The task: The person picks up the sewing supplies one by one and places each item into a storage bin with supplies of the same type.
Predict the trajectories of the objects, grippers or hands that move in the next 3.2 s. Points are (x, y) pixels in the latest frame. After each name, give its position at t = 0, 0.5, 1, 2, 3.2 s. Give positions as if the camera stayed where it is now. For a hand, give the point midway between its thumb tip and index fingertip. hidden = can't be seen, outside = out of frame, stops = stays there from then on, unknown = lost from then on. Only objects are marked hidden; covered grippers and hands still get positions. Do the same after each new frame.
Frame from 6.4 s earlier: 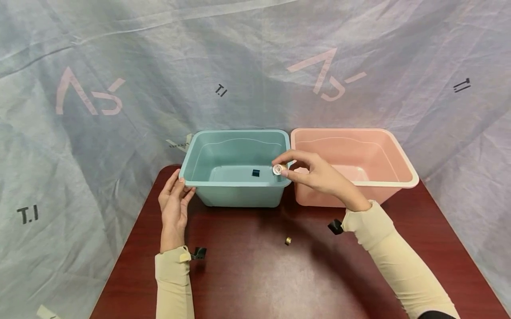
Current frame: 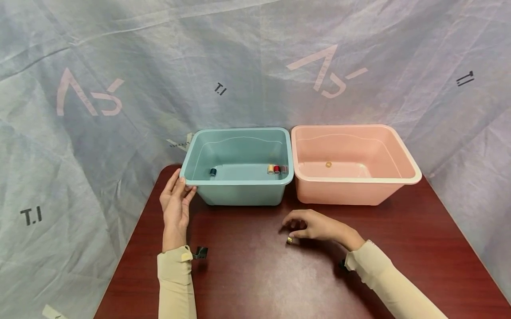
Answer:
gold ring thimble: (289, 240) (289, 239) (289, 239) (288, 222) (309, 139)
right hand: (286, 232) (286, 241) (288, 243) (287, 226) (309, 140)

